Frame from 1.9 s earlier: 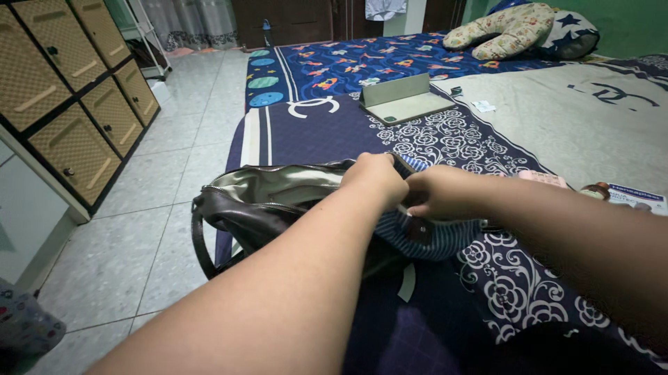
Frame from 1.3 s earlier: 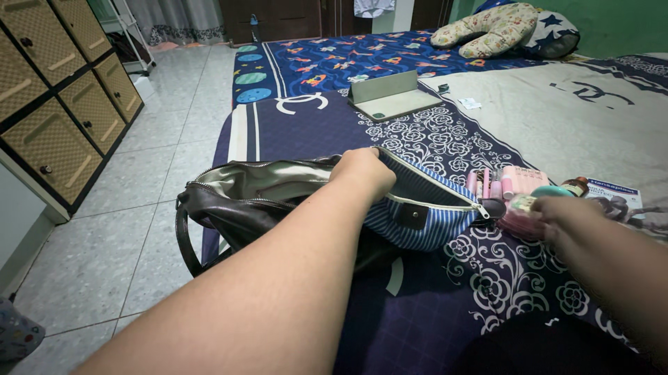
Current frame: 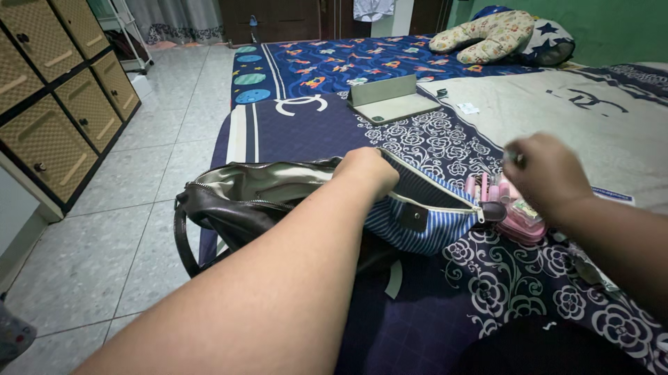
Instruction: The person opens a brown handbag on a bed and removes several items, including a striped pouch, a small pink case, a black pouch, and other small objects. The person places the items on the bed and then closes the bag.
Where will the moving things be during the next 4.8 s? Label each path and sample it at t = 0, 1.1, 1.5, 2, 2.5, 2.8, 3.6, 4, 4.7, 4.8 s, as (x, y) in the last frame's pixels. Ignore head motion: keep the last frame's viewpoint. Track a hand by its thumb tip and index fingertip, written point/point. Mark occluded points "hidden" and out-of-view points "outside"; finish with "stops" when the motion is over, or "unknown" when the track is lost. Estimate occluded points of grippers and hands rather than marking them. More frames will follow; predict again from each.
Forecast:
blue striped pouch: (423, 210) (421, 211) (423, 213) (418, 225) (421, 204) (420, 206) (430, 195) (426, 203) (419, 221) (417, 227)
round light-blue compact: hidden hidden hidden hidden hidden hidden (430, 153) (459, 174) (458, 190) (458, 192)
bright pink cosmetic tube: hidden hidden hidden hidden (479, 154) (478, 178) (490, 193) stops
small pale pink cosmetic tube: (511, 157) (503, 183) hidden hidden hidden hidden hidden hidden hidden hidden
left hand: (382, 179)/(382, 166) (380, 182)/(379, 154) (379, 182)/(383, 151) (387, 182)/(384, 164) (378, 165)/(376, 157) (387, 173)/(379, 159) (400, 173)/(380, 153) (393, 171)/(386, 157) (411, 194)/(408, 152) (409, 197)/(407, 153)
right hand: (508, 162)/(508, 161) (512, 208)/(505, 187) (470, 153)/(462, 151) (402, 201)/(396, 201) (478, 157)/(489, 157) (479, 192)/(471, 181) (443, 148)/(440, 128) (470, 176)/(461, 165) (406, 217)/(410, 228) (410, 230)/(412, 230)

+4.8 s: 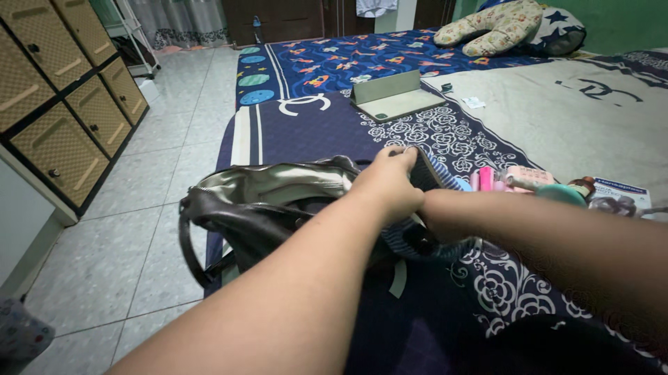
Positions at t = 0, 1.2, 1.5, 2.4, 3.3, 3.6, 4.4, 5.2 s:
blue striped pouch: (423, 224) (458, 191) (458, 193) (432, 162) (437, 172) (448, 168) (393, 193) (406, 189)
bunch of blue cosmetic sticks: hidden (520, 114) (526, 159) (501, 175) stops
left hand: (414, 194)/(411, 149) (412, 175)/(400, 147) (412, 176)/(403, 153) (372, 137)/(373, 131) (415, 136)/(420, 122) (391, 139)/(398, 120) (394, 218)/(379, 191) (381, 167)/(372, 167)
right hand: (416, 228)/(418, 227) (536, 115)/(528, 124) (520, 145)/(516, 154) (516, 132)/(509, 137) (494, 109)/(488, 120) (533, 113)/(527, 114) (395, 230)/(397, 188) (447, 162)/(442, 189)

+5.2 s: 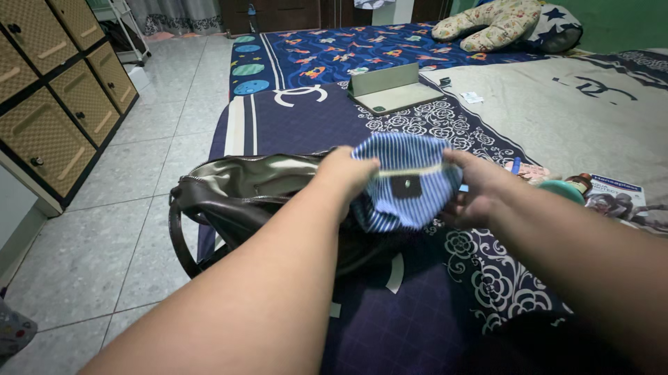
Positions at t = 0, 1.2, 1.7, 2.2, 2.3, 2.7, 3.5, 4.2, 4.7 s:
brown leather handbag: (271, 203) (314, 240) (316, 239) (314, 237) (315, 239) (351, 255) stops
blue striped pouch: (405, 182) (451, 130) stops
black zippered glasses case: hidden (323, 213) (323, 213) (322, 202) (325, 200) (351, 179) (355, 130) stops
left hand: (380, 160)/(370, 160) (299, 231)/(269, 190) (322, 252)/(274, 204) (324, 252)/(314, 217) (323, 248)/(308, 207) (309, 168)/(306, 165) (347, 97)/(360, 114) (359, 98)/(368, 119) (355, 96)/(340, 106)
right hand: (447, 156)/(440, 184) (336, 230)/(363, 217) (323, 253)/(361, 233) (329, 226)/(350, 227) (331, 213)/(346, 219) (356, 151)/(357, 171) (413, 139)/(398, 128) (410, 146)/(403, 151) (413, 135)/(413, 142)

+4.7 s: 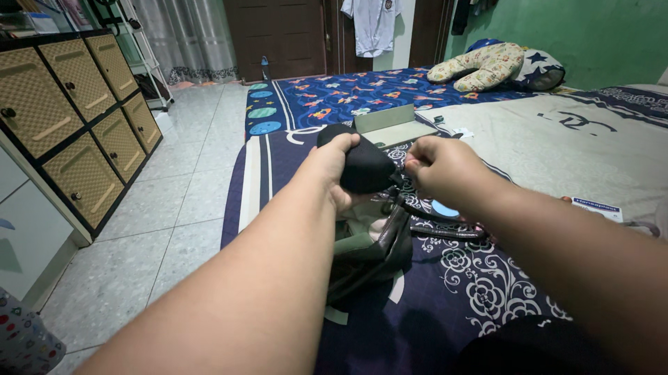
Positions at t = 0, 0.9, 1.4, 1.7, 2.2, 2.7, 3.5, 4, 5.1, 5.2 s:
black zippered glasses case: (358, 161) (385, 198) (347, 190) (345, 187) (372, 184) (378, 193) (398, 207) (413, 209) (368, 193) (369, 194)
purple-lens sunglasses: hidden hidden hidden hidden (383, 190) (393, 190) (467, 132) (478, 158) (431, 210) (422, 198)
left hand: (355, 134)/(343, 143) (423, 149)/(408, 147) (288, 139)/(315, 182) (288, 148)/(319, 178) (339, 146)/(367, 159) (334, 158)/(368, 169) (366, 168)/(388, 184) (384, 167)/(407, 186) (337, 154)/(360, 170) (337, 155)/(360, 171)
right hand: (405, 166)/(406, 172) (410, 137)/(405, 144) (409, 194)/(395, 181) (408, 219)/(400, 206) (399, 178)/(397, 157) (413, 180)/(408, 192) (477, 131)/(462, 133) (485, 155)/(467, 159) (427, 205)/(426, 206) (420, 205)/(423, 208)

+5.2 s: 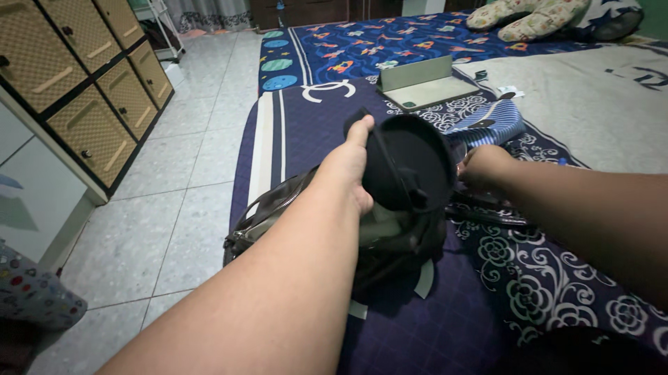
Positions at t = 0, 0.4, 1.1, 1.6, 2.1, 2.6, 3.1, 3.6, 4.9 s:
brown leather handbag: (367, 240) (367, 240) (367, 240) (367, 240) (367, 240) (367, 240) (367, 240) (367, 240) (355, 216)
black zippered glasses case: (405, 162) (412, 157) (432, 163) (420, 175) (427, 171) (424, 176) (448, 173) (437, 167) (541, 182)
green-lens gold sunglasses: hidden (401, 141) (401, 141) (441, 126) (472, 114) hidden hidden hidden hidden
black cleaning cloth: (405, 177) (405, 177) (455, 106) (476, 135) (492, 158) (506, 141) (456, 147) hidden hidden
left hand: (369, 114)/(395, 134) (369, 114)/(396, 129) (377, 116)/(403, 127) (397, 118)/(422, 136) (394, 115)/(412, 137) (381, 119)/(406, 138) (393, 106)/(427, 119) (390, 113)/(428, 125) (330, 179)/(315, 191)
right hand: (456, 175)/(458, 179) (471, 120)/(480, 124) (454, 83)/(455, 86) (407, 166)/(404, 160) (471, 112)/(467, 119) (501, 97)/(494, 99) (447, 108)/(441, 98) (418, 146)/(411, 129) (342, 234)/(353, 221)

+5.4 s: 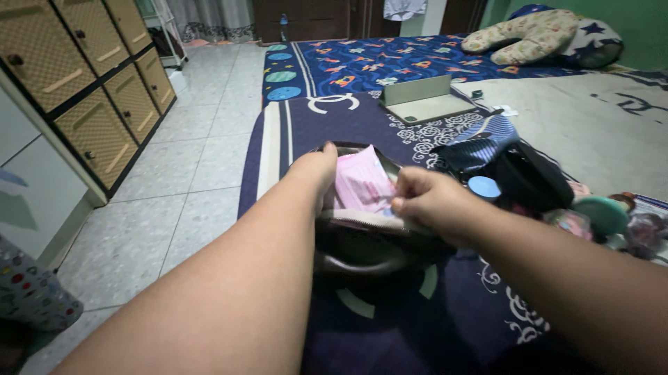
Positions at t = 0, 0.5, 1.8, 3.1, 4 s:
brown leather handbag: (371, 229) (396, 231) (378, 232) (386, 236) (377, 237)
pink wipes packet: (363, 182) (523, 124) (604, 187) stops
white folded tissue: hidden hidden (370, 213) (654, 203) hidden
left hand: (340, 145)/(331, 165) (345, 144)/(339, 166) (338, 140)/(342, 165) (322, 194)/(317, 192) (332, 199)/(333, 173)
right hand: (390, 209)/(397, 205) (529, 139)/(535, 133) (399, 239)/(386, 210) (515, 156)/(506, 150) (429, 193)/(431, 193)

